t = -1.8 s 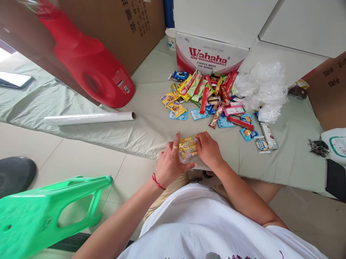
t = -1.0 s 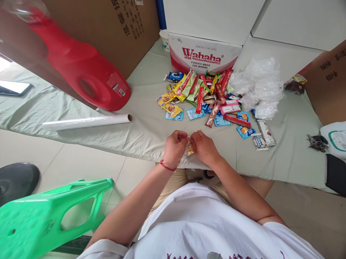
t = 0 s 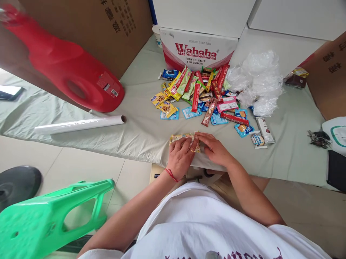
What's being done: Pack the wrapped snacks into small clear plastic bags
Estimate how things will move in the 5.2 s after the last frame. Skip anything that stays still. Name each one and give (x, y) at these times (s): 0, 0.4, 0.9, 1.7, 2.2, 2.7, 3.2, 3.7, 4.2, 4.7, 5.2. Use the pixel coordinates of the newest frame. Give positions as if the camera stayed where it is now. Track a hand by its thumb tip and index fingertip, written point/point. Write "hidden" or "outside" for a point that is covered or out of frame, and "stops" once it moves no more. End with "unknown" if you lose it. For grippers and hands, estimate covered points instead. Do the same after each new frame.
yellow snack bundle in clear wrap: (185, 142) (187, 132) (210, 151) (291, 107) (296, 96) (301, 83) stops
clear plastic wrap sheet: hidden hidden hidden hidden hidden hidden (222, 120) (220, 151) (209, 150) (216, 149) (221, 151)
left hand: (192, 151)/(197, 139) (185, 139)/(189, 128) (220, 147)/(218, 143) unknown
right hand: (206, 148)/(192, 138) (222, 144)/(217, 144) (220, 156)/(216, 145) (301, 98)/(301, 96) unknown

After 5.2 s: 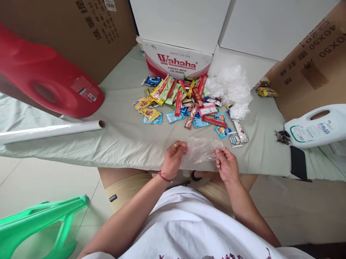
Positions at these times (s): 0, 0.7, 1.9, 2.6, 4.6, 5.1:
clear plastic wrap sheet: (201, 152) (195, 151) (188, 148) (195, 150) (193, 156) (193, 156)
bunch of red and green snack bars: (178, 103) (178, 103) (178, 103) (178, 103) (185, 104) (168, 92)
left hand: (189, 145)/(187, 149) (177, 141)/(180, 141) (160, 129)/(155, 122) (185, 156)/(181, 140) (178, 143)/(178, 131) (177, 142)/(177, 131)
right hand: (215, 150)/(216, 152) (207, 154)/(204, 153) (212, 134)/(215, 135) (213, 142)/(218, 134) (179, 98)/(182, 97) (159, 93)/(173, 84)

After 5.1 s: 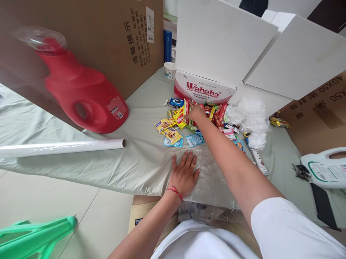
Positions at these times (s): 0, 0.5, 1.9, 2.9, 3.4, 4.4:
bunch of red and green snack bars: (189, 114) (202, 116) (210, 175) (211, 178) (209, 179) (207, 181)
right hand: (180, 114)/(193, 106) (195, 111)/(200, 110) (214, 184)/(208, 169) (213, 187)/(210, 167) (211, 189)/(210, 175) (210, 189)/(206, 173)

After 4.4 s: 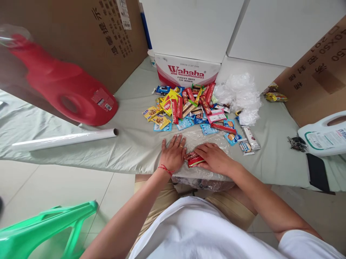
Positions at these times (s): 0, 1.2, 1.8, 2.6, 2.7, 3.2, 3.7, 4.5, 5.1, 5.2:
clear plastic wrap sheet: (203, 161) (200, 149) (200, 150) (205, 150) (204, 150) (200, 153) (200, 158) (199, 158) (205, 157) (206, 158)
bunch of red and green snack bars: (195, 158) (202, 157) stops
left hand: (185, 148)/(186, 138) (177, 142)/(179, 136) (195, 173)/(200, 162) (192, 154)/(182, 137) (193, 152)/(181, 137) (189, 150)/(188, 145) (179, 156)/(181, 150) (172, 150)/(167, 152) (189, 157)/(192, 159) (193, 158)/(196, 160)
right hand: (198, 165)/(195, 152) (213, 153)/(210, 154) (208, 148)/(210, 150) (195, 135)/(192, 133) (191, 133)/(192, 134) (190, 144)/(190, 143) (194, 162)/(186, 158) (193, 161)/(187, 157) (186, 173)/(185, 159) (187, 177)/(184, 163)

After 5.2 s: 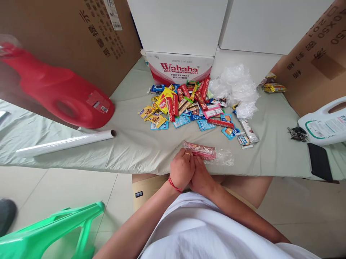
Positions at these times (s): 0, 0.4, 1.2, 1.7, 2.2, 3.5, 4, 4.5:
clear plastic wrap sheet: (203, 153) (207, 154) (196, 151) (201, 152) (215, 154) (281, 110) hidden hidden
bunch of red and green snack bars: (200, 151) (204, 152) (196, 151) (201, 152) (215, 154) (281, 110) hidden hidden
left hand: (189, 154)/(193, 155) (194, 156)/(198, 156) (186, 153)/(186, 143) (199, 152)/(192, 147) (212, 158)/(217, 153) (162, 152)/(163, 139) unknown
right hand: (185, 173)/(181, 159) (224, 153)/(227, 148) (201, 150)/(200, 151) (204, 155)/(200, 155) (218, 158)/(214, 158) (282, 107)/(281, 107) unknown

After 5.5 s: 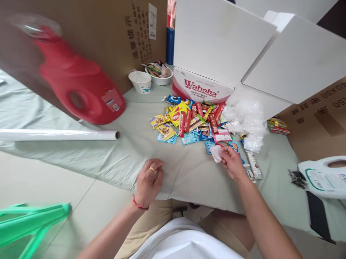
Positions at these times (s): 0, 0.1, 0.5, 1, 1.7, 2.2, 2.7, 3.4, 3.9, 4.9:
small folded clear plastic piece: (216, 153) (214, 155) (211, 161) (207, 162) (203, 159) (209, 157) (212, 160) stops
white paper cup with teal leaf print: (141, 82) (141, 82) (144, 82) (163, 86) (246, 103) (210, 117) (283, 167) (286, 112) (286, 112) hidden
white bowl of snack packets: (159, 73) (159, 73) (159, 73) (159, 73) (159, 73) (159, 73) (159, 73) (159, 73) (159, 73) (155, 93)
left hand: (158, 167)/(164, 165) (154, 161)/(160, 159) (147, 100)/(145, 93) (160, 94)/(159, 95) (241, 105)/(236, 104) (217, 116)/(222, 119) (226, 163)/(227, 159) (210, 173)/(218, 161) (178, 119)/(178, 119) (153, 104)/(153, 104)
right hand: (220, 150)/(223, 151) (217, 153)/(220, 154) (217, 157)/(217, 158) (217, 157)/(216, 157) (219, 156)/(216, 157) (227, 159)/(235, 146) (284, 184)/(281, 182) (296, 126)/(292, 127) (207, 174)/(205, 161) (212, 171)/(205, 165)

